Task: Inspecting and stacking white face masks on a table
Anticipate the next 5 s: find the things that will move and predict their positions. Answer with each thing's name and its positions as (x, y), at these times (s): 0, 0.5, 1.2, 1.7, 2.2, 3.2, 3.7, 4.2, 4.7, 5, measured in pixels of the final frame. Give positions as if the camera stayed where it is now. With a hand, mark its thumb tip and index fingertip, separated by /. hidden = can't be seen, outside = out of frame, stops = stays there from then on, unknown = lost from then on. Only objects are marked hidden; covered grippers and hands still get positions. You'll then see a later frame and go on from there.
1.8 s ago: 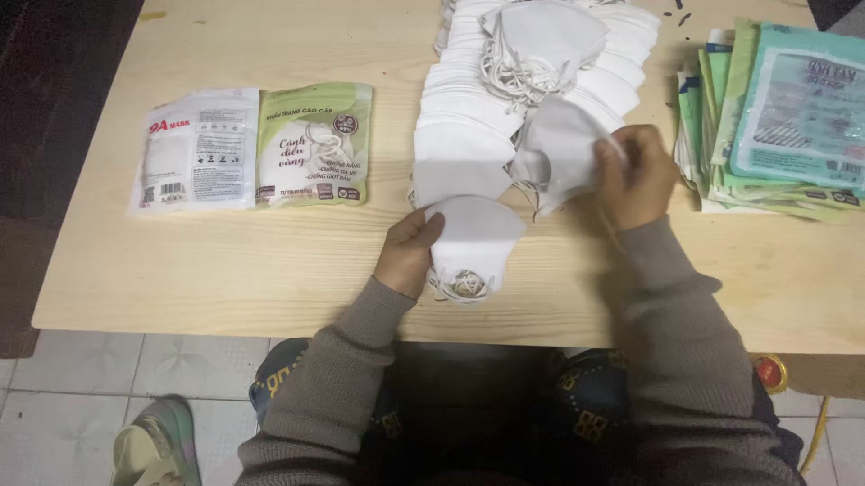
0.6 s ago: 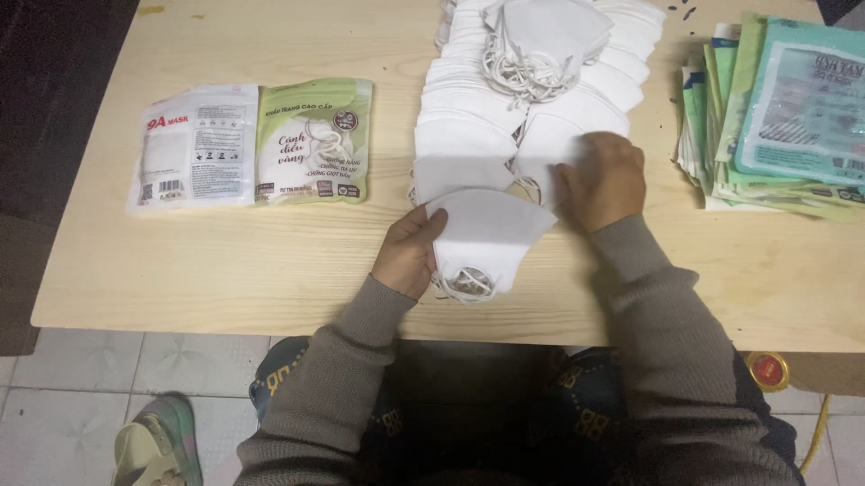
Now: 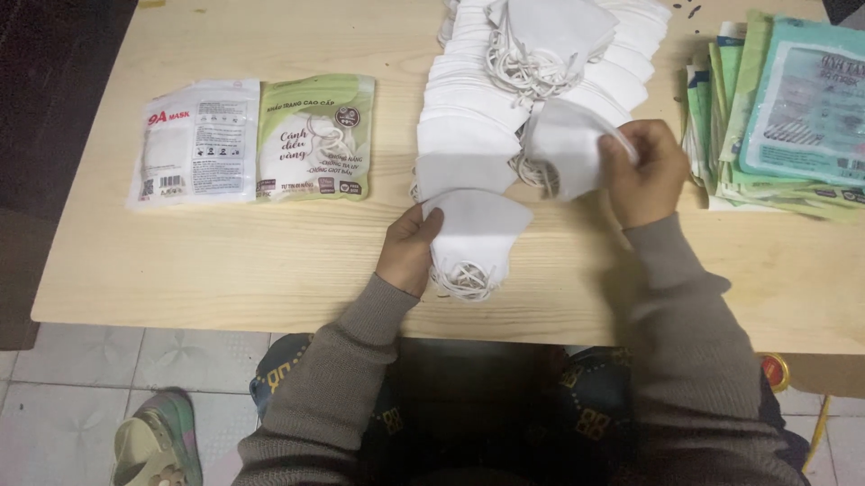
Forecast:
stack of white face masks: (473, 243) (475, 243) (397, 195) (416, 201) (446, 218) (398, 191) (420, 204) (473, 240) stops
white face mask: (572, 146) (496, 234) (397, 185) (418, 194) (446, 209) hidden hidden hidden hidden hidden
white face mask: hidden hidden (471, 231) (501, 199) (561, 155) (399, 184) (420, 197) (475, 236) stops
small bunch of white face masks: hidden hidden (475, 256) (475, 256) (475, 256) (497, 234) (533, 210) (546, 177) (548, 184) (548, 184)
left hand: (439, 207)/(447, 196) (438, 201)/(449, 191) (355, 179)/(363, 156) (368, 181)/(371, 159) (402, 191)/(408, 176) (355, 177)/(353, 159) (376, 184)/(376, 167) (446, 210)/(449, 197) stops
right hand: (604, 137)/(618, 134) (515, 211)/(519, 202) (484, 192)/(495, 159) (526, 154)/(528, 153) (609, 138)/(616, 135) (491, 231)/(525, 194) (542, 203)/(547, 169) (563, 163)/(569, 133) (574, 163)/(575, 152) (585, 153)/(596, 138)

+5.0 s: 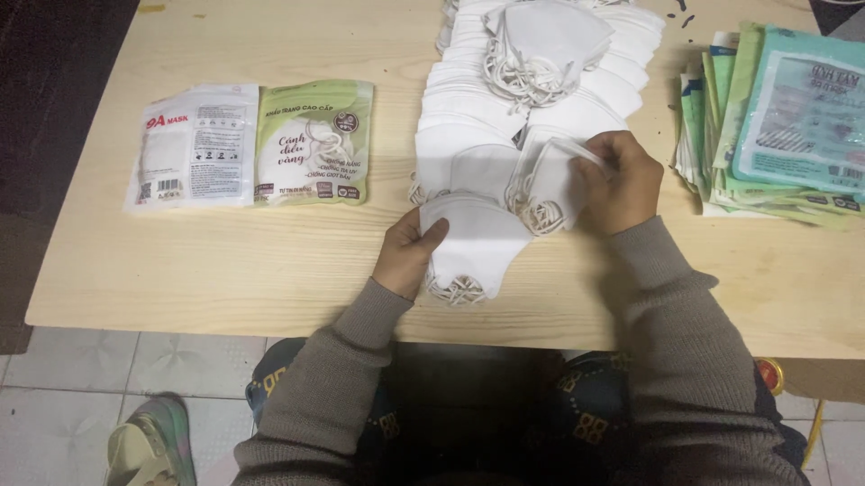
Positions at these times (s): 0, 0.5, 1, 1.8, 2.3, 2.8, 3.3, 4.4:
stack of white face masks: (472, 247) (466, 248) (477, 257) (473, 251) (472, 252) (473, 256) (477, 264) (477, 262)
white face mask: (561, 180) (552, 198) (495, 258) (477, 247) (475, 248) hidden hidden hidden
white face mask: hidden hidden (559, 172) (559, 172) (555, 163) (481, 245) (482, 256) hidden
white face mask: hidden hidden hidden (478, 173) (478, 173) (478, 173) (478, 173) (493, 261)
left hand: (446, 216)/(448, 207) (442, 215)/(446, 205) (460, 224)/(464, 211) (443, 218)/(440, 197) (445, 228)/(456, 216) (445, 217)/(451, 218) (453, 227)/(459, 227) (445, 216)/(462, 221)
right hand: (582, 160)/(592, 145) (576, 162)/(574, 157) (484, 231)/(485, 217) (570, 190)/(598, 138) (583, 155)/(595, 159) (493, 223)/(496, 211) (489, 183)/(499, 130) (498, 235)/(496, 228)

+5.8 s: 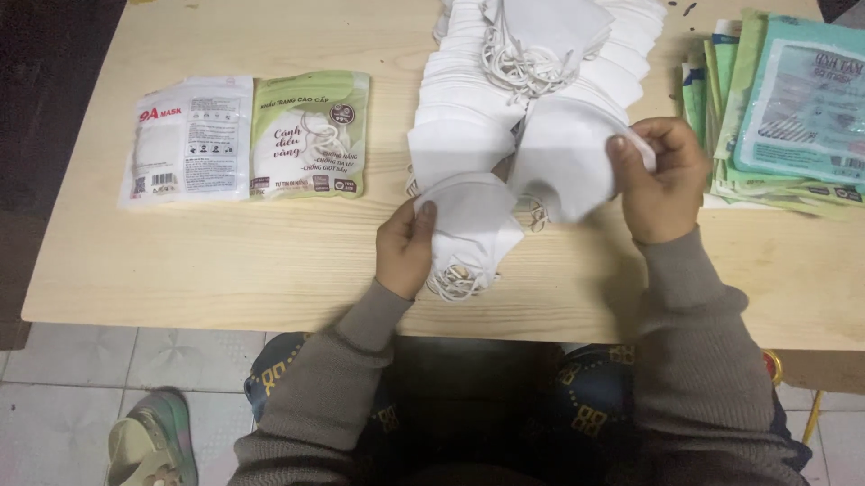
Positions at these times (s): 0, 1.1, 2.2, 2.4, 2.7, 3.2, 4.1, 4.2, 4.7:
white face mask: (570, 157) (489, 233) hidden hidden hidden hidden hidden hidden hidden
white face mask: hidden (546, 164) (496, 231) (489, 231) (484, 223) (478, 236) (478, 236) (479, 238) hidden
white face mask: hidden hidden hidden hidden hidden (556, 160) (570, 146) (563, 158) (478, 239)
left hand: (429, 203)/(438, 191) (442, 205)/(452, 192) (433, 203)/(444, 194) (432, 202)/(447, 197) (436, 206)/(445, 197) (434, 199)/(446, 193) (446, 223)/(442, 190) (450, 226)/(456, 211) (441, 209)/(447, 206)
right hand: (619, 137)/(631, 132) (560, 191)/(594, 146) (521, 212)/(520, 192) (514, 213)/(514, 194) (518, 198)/(521, 185) (501, 212)/(503, 203) (614, 142)/(617, 142) (596, 147)/(604, 141) (497, 211)/(501, 207)

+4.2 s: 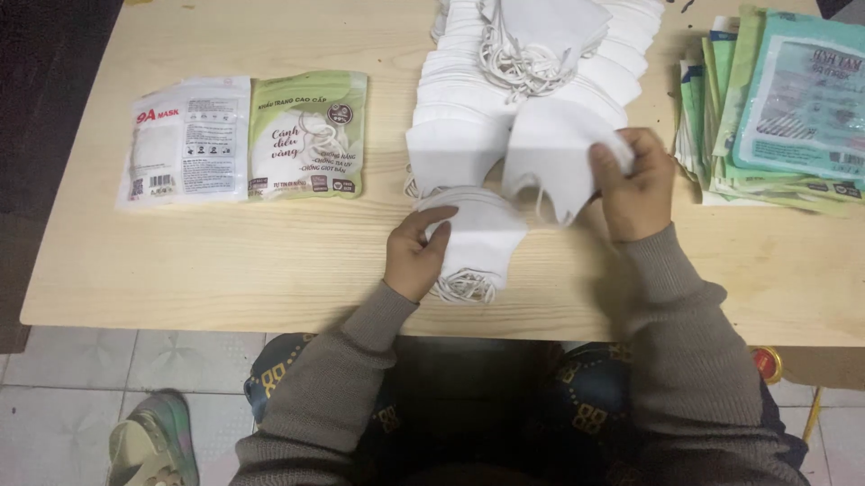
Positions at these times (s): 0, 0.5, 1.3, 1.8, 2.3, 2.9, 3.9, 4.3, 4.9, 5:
stack of white face masks: (473, 243) (469, 248) (462, 246) (554, 173) (547, 177) (547, 177) hidden hidden hidden hidden
white face mask: (561, 157) (477, 238) (389, 187) (428, 211) (468, 238) (459, 235) hidden hidden hidden hidden
white face mask: hidden hidden hidden hidden hidden (556, 166) (476, 238) (478, 237) (468, 234) (459, 234)
white face mask: hidden hidden hidden hidden hidden hidden (551, 162) (551, 162) (557, 159) (541, 185)
left hand: (448, 226)/(455, 211) (440, 209)/(445, 206) (338, 175)/(345, 169) (382, 181)/(394, 173) (433, 207)/(442, 199) (431, 205)/(442, 197) (444, 213)/(453, 205) (443, 210)/(453, 201) (434, 206)/(444, 194) (431, 206)/(441, 193)
right hand: (594, 145)/(602, 140) (495, 210)/(499, 206) (459, 241)/(486, 197) (567, 175)/(592, 147) (566, 170)/(584, 136) (593, 143)/(607, 145) (500, 209)/(503, 200) (568, 176)/(591, 135) (601, 150)/(613, 145) (575, 170)/(583, 159)

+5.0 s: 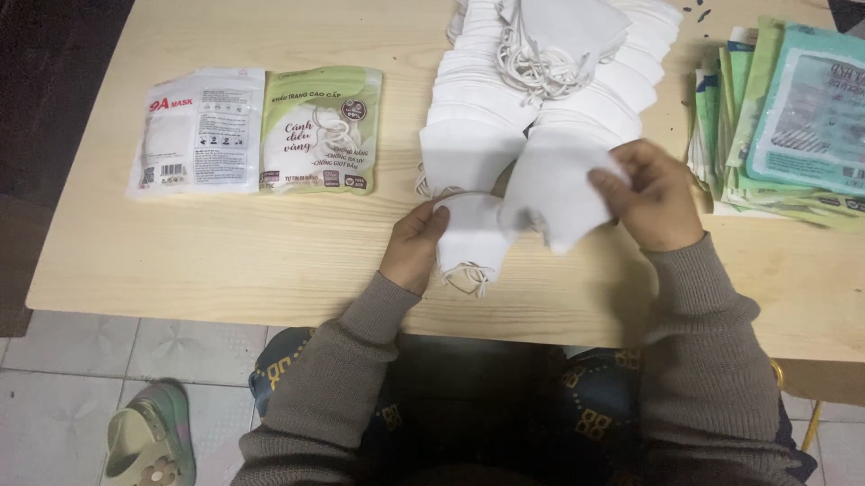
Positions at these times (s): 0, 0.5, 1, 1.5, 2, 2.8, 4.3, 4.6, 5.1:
white face mask: (561, 189) (495, 241) (480, 243) (482, 247) hidden hidden hidden hidden hidden
white face mask: (466, 157) (466, 157) (466, 157) (468, 153) (494, 241) (476, 242) hidden hidden hidden
white face mask: hidden hidden hidden hidden (458, 147) (458, 147) (500, 238) (493, 240) (513, 223)
right hand: (592, 175)/(600, 165) (513, 224)/(518, 221) (474, 167)/(480, 135) (487, 138)/(514, 124) (501, 239)/(508, 219) (475, 157)/(496, 115) (523, 208)/(522, 195) (515, 214)/(513, 203) (545, 193)/(545, 181)

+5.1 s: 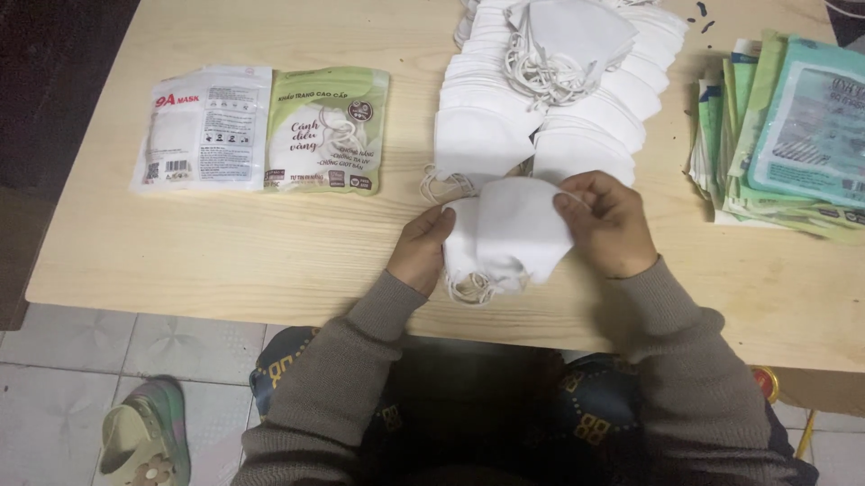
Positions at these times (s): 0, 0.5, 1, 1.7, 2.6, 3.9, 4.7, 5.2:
white face mask: (522, 227) (490, 245) (498, 243) (496, 244) hidden hidden hidden hidden
white face mask: hidden (575, 172) (575, 172) (567, 179) (499, 239) (503, 243) hidden hidden
white face mask: hidden hidden hidden hidden (582, 174) (570, 180) (504, 239) (503, 242)
left hand: (456, 206)/(464, 198) (469, 212)/(476, 208) (473, 213)/(479, 199) (471, 213)/(475, 201) (469, 210)/(471, 199) (469, 225)/(482, 209) (467, 216)/(472, 214) (462, 215)/(468, 213)
right hand: (554, 198)/(553, 185) (514, 220)/(515, 214) (585, 185)/(613, 146) (590, 180)/(607, 171) (503, 226)/(513, 221) (589, 183)/(600, 162) (511, 238)/(519, 219) (584, 194)/(616, 149)

